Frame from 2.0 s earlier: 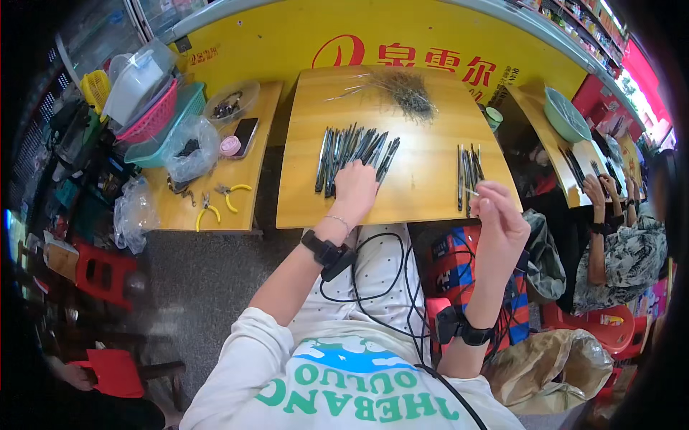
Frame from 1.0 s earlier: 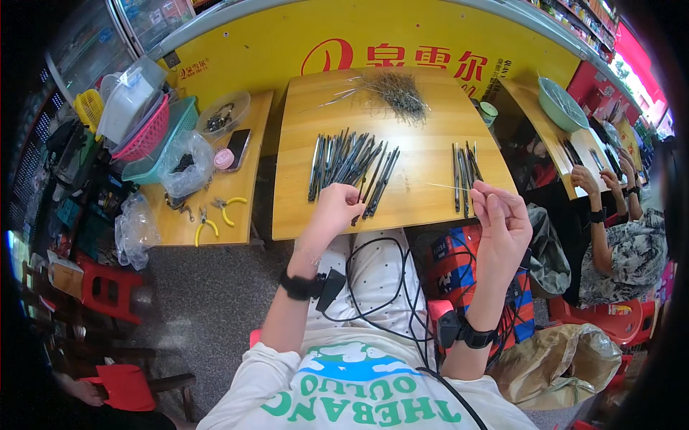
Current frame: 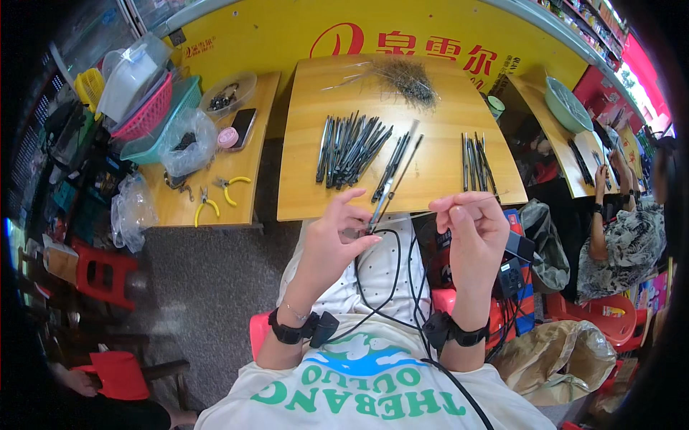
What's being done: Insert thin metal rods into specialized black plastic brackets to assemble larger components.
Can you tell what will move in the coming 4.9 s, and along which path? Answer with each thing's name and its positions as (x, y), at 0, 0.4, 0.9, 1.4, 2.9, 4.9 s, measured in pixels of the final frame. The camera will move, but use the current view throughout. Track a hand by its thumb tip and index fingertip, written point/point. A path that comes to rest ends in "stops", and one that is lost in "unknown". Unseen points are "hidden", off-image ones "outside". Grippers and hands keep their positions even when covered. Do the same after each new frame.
black hinged bracket: (394, 178) (422, 198) (419, 190) (395, 178) (441, 230) (418, 259)
thin metal rod: (415, 214) (386, 233) (406, 221) (425, 207) (443, 191) (434, 176)
left hand: (378, 238)/(371, 204) (396, 256)/(392, 237) (394, 247)/(394, 230) (389, 245)/(386, 227) (396, 266)/(399, 249) (394, 263)/(393, 256)
right hand: (454, 208)/(452, 199) (429, 211)/(424, 205) (457, 198)/(452, 191) (455, 191)/(451, 186) (444, 188)/(437, 181) (424, 202)/(420, 194)

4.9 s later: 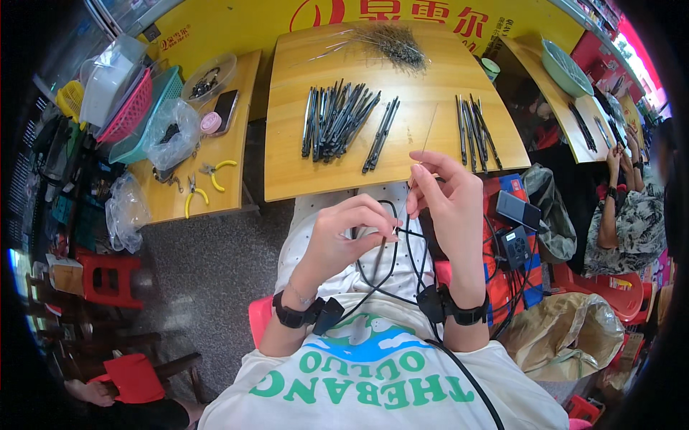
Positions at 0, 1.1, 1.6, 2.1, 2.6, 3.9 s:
black hinged bracket: (415, 233) (355, 192) (414, 165) (392, 174) (388, 171) (403, 156)
thin metal rod: (426, 140) (427, 156) (415, 148) (405, 160) (406, 143) (419, 136)
left hand: (389, 238)/(387, 232) (359, 195)/(346, 178) (395, 233)/(395, 211) (383, 214)/(385, 205) (374, 207)/(373, 198) (375, 200)/(381, 186)
right hand: (417, 169)/(412, 161) (431, 157)/(425, 151) (423, 158)/(424, 148) (403, 173)/(409, 159) (388, 190)/(386, 181) (395, 168)/(393, 163)

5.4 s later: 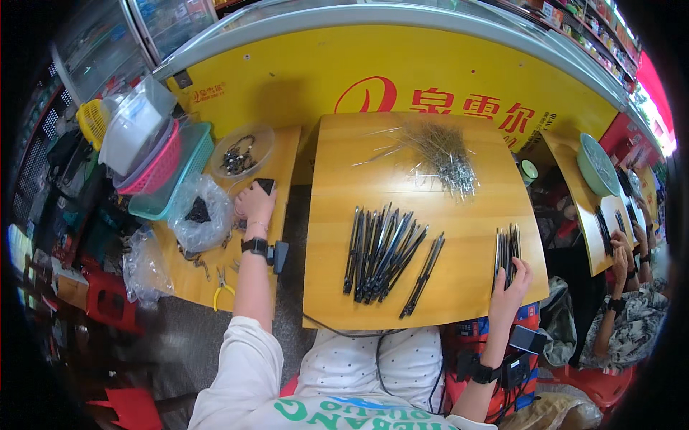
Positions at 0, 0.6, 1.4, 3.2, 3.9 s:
thin metal rod: hidden hidden hidden (352, 171) (363, 109)
left hand: (274, 192)/(255, 186) (275, 189)/(253, 187) (280, 185)/(256, 172) (413, 311)/(409, 301) (409, 308)/(409, 298)
right hand: (505, 272)/(517, 260) (515, 257)/(527, 247) (502, 260)/(513, 250) (352, 174)/(354, 171) (367, 102)/(364, 104)

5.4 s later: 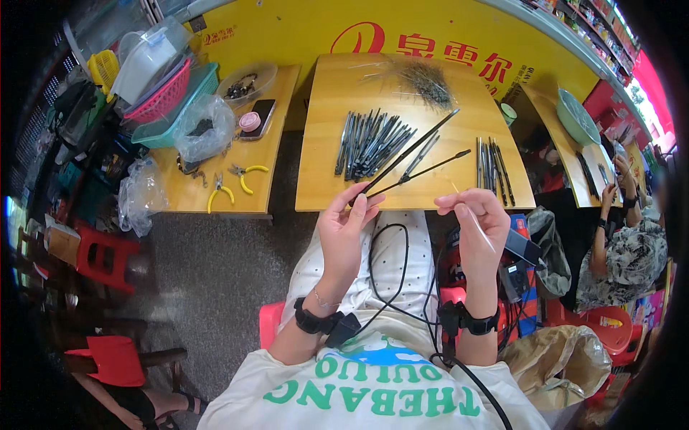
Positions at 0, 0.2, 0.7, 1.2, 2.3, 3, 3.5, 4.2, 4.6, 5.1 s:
black hinged bracket: (401, 158) (418, 160) (430, 216) (436, 207) (427, 182) (431, 200) (445, 207) (445, 209) (401, 195) (403, 191)
thin metal rod: (472, 215) (467, 221) (499, 191) (493, 177) (452, 195) (458, 167) (451, 171) (449, 173) (440, 210) (441, 202)
left hand: (363, 197)/(366, 186) (375, 210)/(380, 197) (403, 228)/(410, 219) (401, 222)/(404, 210) (406, 232)/(406, 212) (408, 238)/(406, 228) (414, 246)/(411, 233) (414, 244)/(411, 233) (401, 227)/(397, 216) (399, 223)/(396, 212)
right hand: (456, 207)/(457, 193) (457, 219)/(458, 210) (445, 209)/(443, 200) (446, 209)/(448, 198) (439, 206)/(442, 199) (435, 206)/(433, 200) (435, 205)/(432, 197) (435, 207)/(430, 198) (434, 203)/(437, 204) (431, 201)/(436, 194)

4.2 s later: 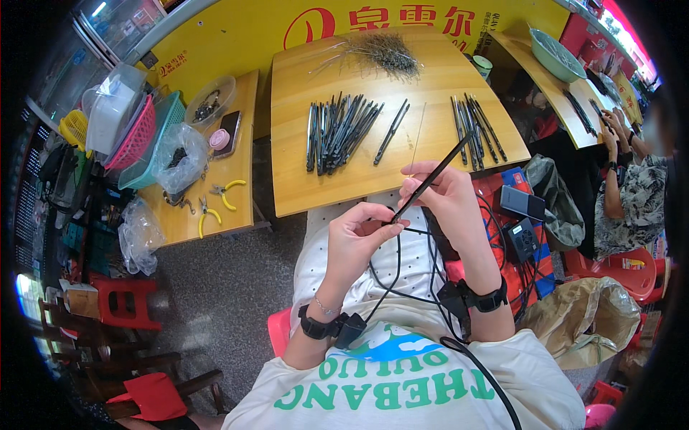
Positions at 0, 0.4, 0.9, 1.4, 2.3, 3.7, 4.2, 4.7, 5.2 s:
black hinged bracket: (430, 181) (379, 177) (380, 171) (401, 162) (391, 168) (410, 144) (483, 129) hidden hidden
thin metal rod: (418, 143) (414, 186) (414, 178) (408, 162) (413, 144) (414, 123) hidden hidden hidden
left hand: (397, 228)/(391, 217) (380, 212)/(374, 201) (377, 208)/(372, 197) (402, 228)/(402, 209) (387, 216)/(388, 207) (391, 202)/(391, 185) (326, 177)/(325, 171) (390, 164)/(384, 147) (386, 161)/(381, 152)
right hand: (410, 184)/(404, 174) (406, 181)/(410, 180) (403, 179)/(407, 170) (400, 183)/(398, 161) (402, 181)/(399, 173) (410, 164)/(411, 157) (483, 134)/(490, 128) (424, 90)/(424, 89) (346, 75)/(338, 69)

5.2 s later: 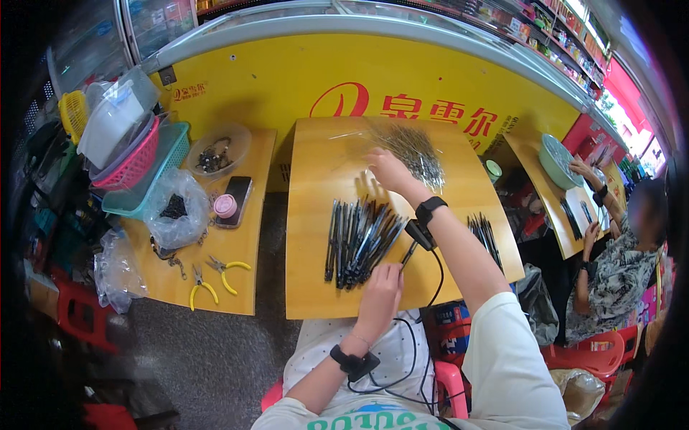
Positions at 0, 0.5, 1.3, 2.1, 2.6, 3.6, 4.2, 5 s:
black hinged bracket: (409, 254) (409, 255) (410, 254) (411, 257) (422, 260) (429, 296) (421, 315) (447, 328)
thin metal rod: hidden hidden (391, 141) (373, 145) (495, 255) (466, 335) (457, 326) (445, 331)
left hand: (401, 278)/(399, 268) (402, 280)/(401, 270) (402, 280)/(401, 272) (403, 281)/(402, 274) (404, 283)/(400, 272) (416, 350)/(411, 337) (418, 366)/(417, 345) (422, 370)/(429, 356)
right hand: (371, 169)/(365, 159) (349, 172)/(349, 171) (403, 136)/(400, 136) (384, 135)/(381, 135) (522, 257)/(515, 246) (468, 335)/(469, 329) (477, 307)/(470, 301) (461, 306)/(452, 300)

